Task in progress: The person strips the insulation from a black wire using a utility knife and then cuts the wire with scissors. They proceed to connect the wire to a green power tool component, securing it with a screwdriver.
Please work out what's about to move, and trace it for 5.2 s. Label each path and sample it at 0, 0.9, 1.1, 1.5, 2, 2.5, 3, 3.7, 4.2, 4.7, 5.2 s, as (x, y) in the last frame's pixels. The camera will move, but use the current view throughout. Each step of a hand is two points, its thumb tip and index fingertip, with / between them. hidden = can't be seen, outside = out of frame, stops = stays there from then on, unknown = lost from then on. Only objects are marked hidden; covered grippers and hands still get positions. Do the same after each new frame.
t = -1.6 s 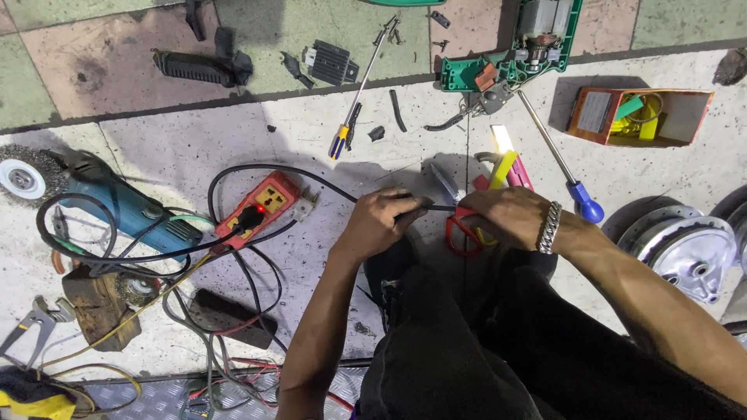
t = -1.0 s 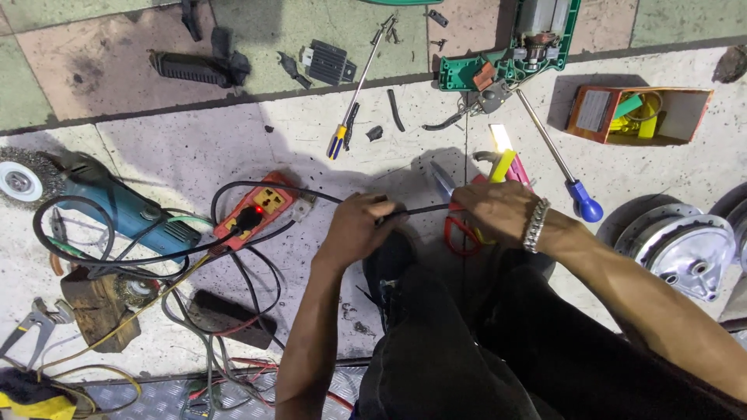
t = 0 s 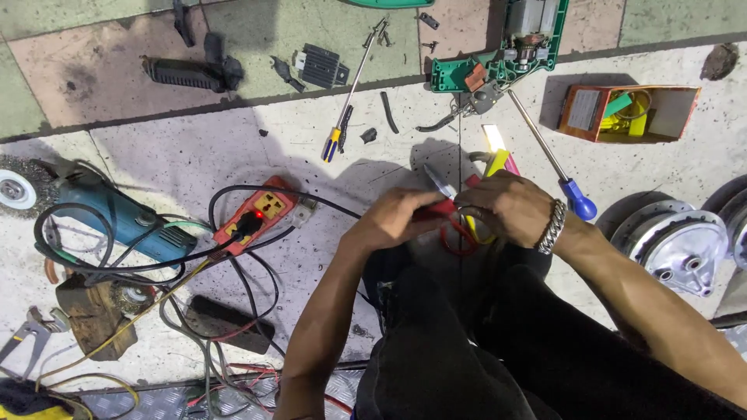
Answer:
black power cable: (317, 198) (333, 190) (334, 191) (328, 193) (329, 199) (329, 200) (329, 200) (329, 199) (329, 196) (325, 201) (323, 200)
red heat-shrink tube: (438, 210) (396, 205) (396, 205) (396, 205) (396, 205) (396, 205) (396, 205) (396, 205) (396, 205) (396, 205) hidden
red heat-shrink tube: (473, 181) (473, 181) (473, 181) (473, 181) (473, 181) (476, 198) (479, 197) (494, 183) (508, 162) (503, 168) (493, 170)
yellow heat-shrink strip: (496, 163) (496, 163) (496, 163) (496, 163) (484, 176) (473, 166) stops
left hand: (440, 224)/(448, 199) (482, 151)/(496, 140) (462, 145)/(464, 125) (441, 152)/(434, 140) (425, 166)/(431, 161) (498, 210)/(474, 198) (491, 211)/(482, 195) (464, 147)/(449, 139) (471, 192)/(475, 184) (469, 192)/(468, 182) (436, 209)/(438, 198)
right hand: (466, 211)/(463, 203) (490, 192)/(503, 189) (495, 185)/(487, 185) (485, 193)/(483, 191) (485, 205)/(498, 193) (486, 215)/(498, 189) (482, 223)/(483, 202) (488, 199)/(494, 189) (505, 165)/(503, 164) (496, 173)/(512, 140) (478, 178)/(502, 143)

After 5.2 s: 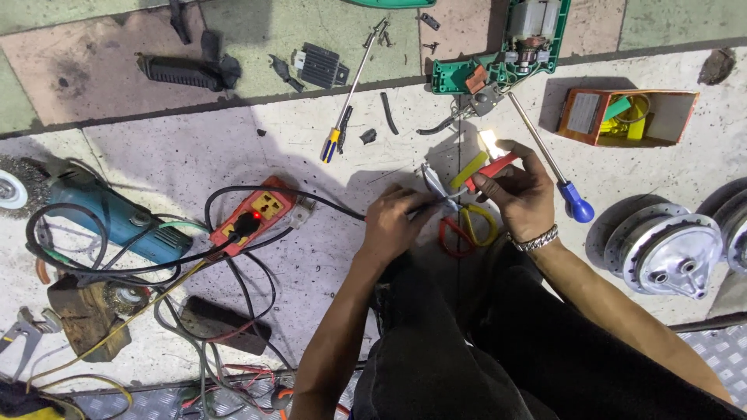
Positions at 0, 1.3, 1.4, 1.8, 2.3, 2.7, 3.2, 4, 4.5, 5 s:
black power cable: (320, 198) (315, 199) (315, 196) (315, 194) (313, 200) (319, 196) (393, 181) (414, 168) (402, 191) (330, 200)
red heat-shrink tube: hidden hidden hidden hidden hidden hidden (295, 191) (265, 205) (257, 223) (257, 223)
red heat-shrink tube: (491, 170) (450, 190) (452, 189) (437, 191) (433, 189) (440, 195) (365, 193) (370, 174) (339, 184) (288, 201)
left hand: (434, 208)/(436, 198) (432, 206)/(430, 178) (427, 215)/(424, 183) (410, 215)/(411, 201) (424, 211)/(421, 201) (442, 191)/(436, 187) (351, 194)/(348, 186) (327, 194)/(318, 163) (353, 197)/(349, 196) (415, 169)/(419, 150)
right hand: (476, 178)/(501, 144) (449, 192)/(462, 183) (446, 190)/(458, 177) (442, 192)/(454, 181) (463, 164)/(465, 160) (452, 180)/(462, 190) (491, 135)/(491, 156) (566, 116)/(559, 124) (535, 130)/(517, 148) (465, 203)/(449, 212)

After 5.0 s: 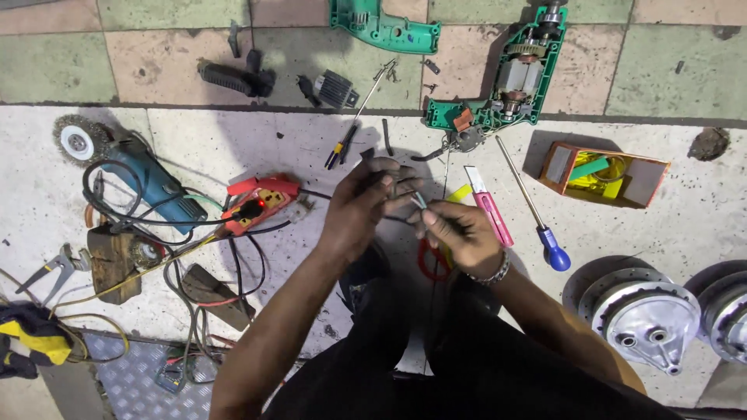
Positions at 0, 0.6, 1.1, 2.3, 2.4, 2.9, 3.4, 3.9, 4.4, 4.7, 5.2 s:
black power cable: (321, 195) (331, 195) (327, 190) (320, 190) (319, 190) (320, 197) (329, 204) (383, 217) (358, 180) (357, 173) (377, 202)
left hand: (388, 176)/(396, 163) (400, 169)/(401, 167) (403, 187)/(405, 163) (403, 195)/(396, 175) (401, 195)/(398, 170) (403, 202)/(402, 184) (412, 206)/(406, 191) (375, 206)/(376, 192) (372, 173)/(369, 160) (364, 171)/(366, 157) (369, 184)/(373, 174)
right hand: (428, 214)/(416, 221) (432, 213)/(421, 207) (436, 204)/(428, 208) (422, 206)/(416, 206) (420, 207)/(415, 208) (421, 218)/(419, 203) (415, 205)/(410, 209) (394, 202)/(385, 196) (391, 186)/(388, 187) (389, 185)/(389, 184) (396, 188)/(390, 189)

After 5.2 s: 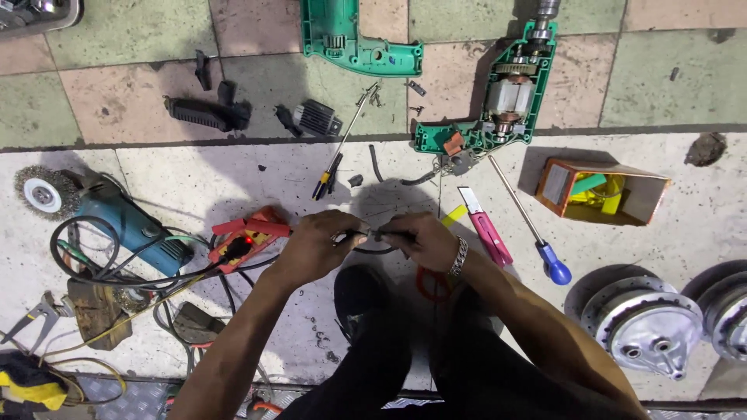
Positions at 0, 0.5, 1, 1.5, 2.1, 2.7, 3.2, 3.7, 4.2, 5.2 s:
black power cable: (369, 251) (364, 248) (371, 241) (376, 233) (312, 239) (342, 267) stops
yellow and black screwdriver: (331, 165) (331, 165) (331, 165) (331, 165) (331, 165) (335, 223) (448, 224) (456, 220) (494, 223) (481, 217)
drill trigger switch with orange button: (460, 155) (460, 155) (460, 155) (460, 155) (460, 155) (460, 155) (455, 161) (450, 159) (442, 155) (441, 154)
left hand: (358, 239)/(362, 230) (356, 235)/(358, 222) (379, 251)/(378, 250) (419, 200)/(413, 195) (413, 224)/(411, 214) (327, 223)/(331, 212) (438, 219)/(436, 216) (447, 216)/(443, 210) (483, 229)/(473, 217) (470, 234)/(458, 226)
right hand: (388, 234)/(382, 234) (402, 240)/(395, 225) (388, 250)/(388, 243) (467, 246)/(476, 239) (530, 248)/(545, 236) (487, 216)/(497, 199) (457, 180)/(465, 172) (455, 178)/(461, 172) (439, 176)/(453, 169) (436, 178)/(450, 173)

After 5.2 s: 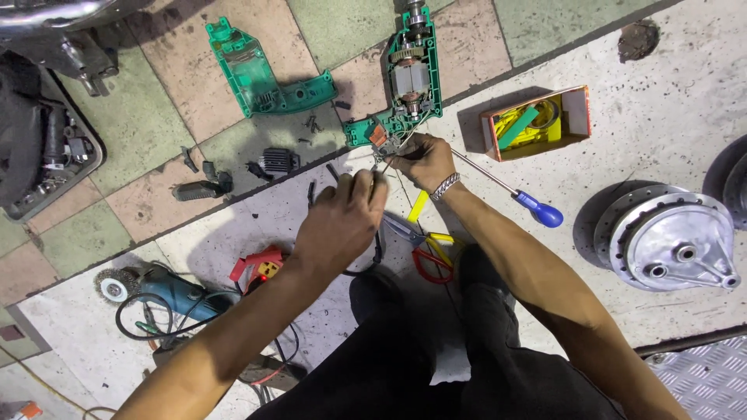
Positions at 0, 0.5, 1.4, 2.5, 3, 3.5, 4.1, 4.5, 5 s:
black power cable: (354, 273) (354, 273) (354, 273) (354, 273) (354, 273) (317, 260) (309, 258) (297, 253) (297, 242)
yellow and black screwdriver: (381, 171) (373, 177) (366, 134) (338, 178) (316, 205) stops
left hand: (374, 189)/(367, 187) (368, 191)/(347, 185) (382, 162)/(369, 133) (364, 178)/(361, 170) (338, 205)/(334, 200) (378, 210)/(373, 207) (365, 216)/(360, 213) (357, 222)/(357, 214) (362, 228)/(367, 224)
right hand: (389, 165)/(404, 156) (389, 163)/(404, 154) (399, 160)/(400, 155) (397, 182)/(401, 179) (422, 219)/(422, 213) (478, 218)/(481, 213) (429, 269)/(425, 226) (432, 277)/(424, 231) (410, 268)/(411, 237)

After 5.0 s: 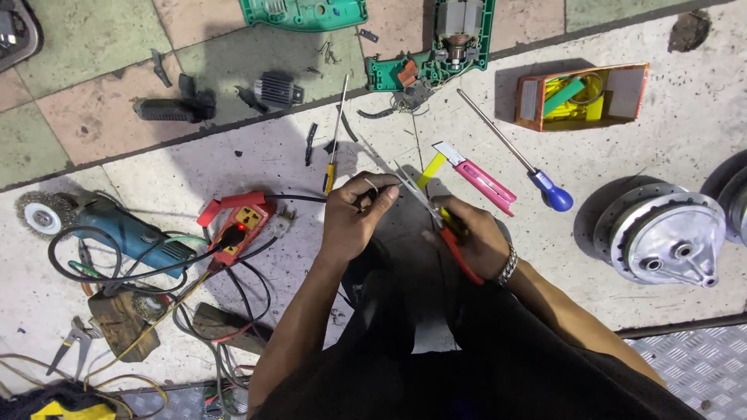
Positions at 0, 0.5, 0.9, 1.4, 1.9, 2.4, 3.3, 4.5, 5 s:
black power cable: (301, 197) (311, 194) (315, 195) (315, 206) (316, 211) (315, 210) (312, 207) (415, 199) (406, 198)
scissors with red and yellow handles: (437, 215) (438, 220) (440, 220) (442, 218) (445, 227) (439, 224) (423, 200) (447, 210) (447, 210)
left hand: (391, 190)/(394, 185) (401, 194)/(402, 190) (409, 198)/(405, 192) (400, 204)/(402, 202) (409, 205)/(408, 203) (395, 188)/(405, 195) (394, 188)/(406, 182) (428, 175)/(433, 169) (433, 166)/(444, 155)
right hand: (428, 237)/(433, 205) (442, 236)/(431, 199) (429, 228)/(436, 202) (432, 225)/(438, 198) (430, 240)/(428, 238) (424, 243)/(427, 215) (423, 221)/(426, 193) (429, 197)/(431, 195) (441, 186)/(439, 186)

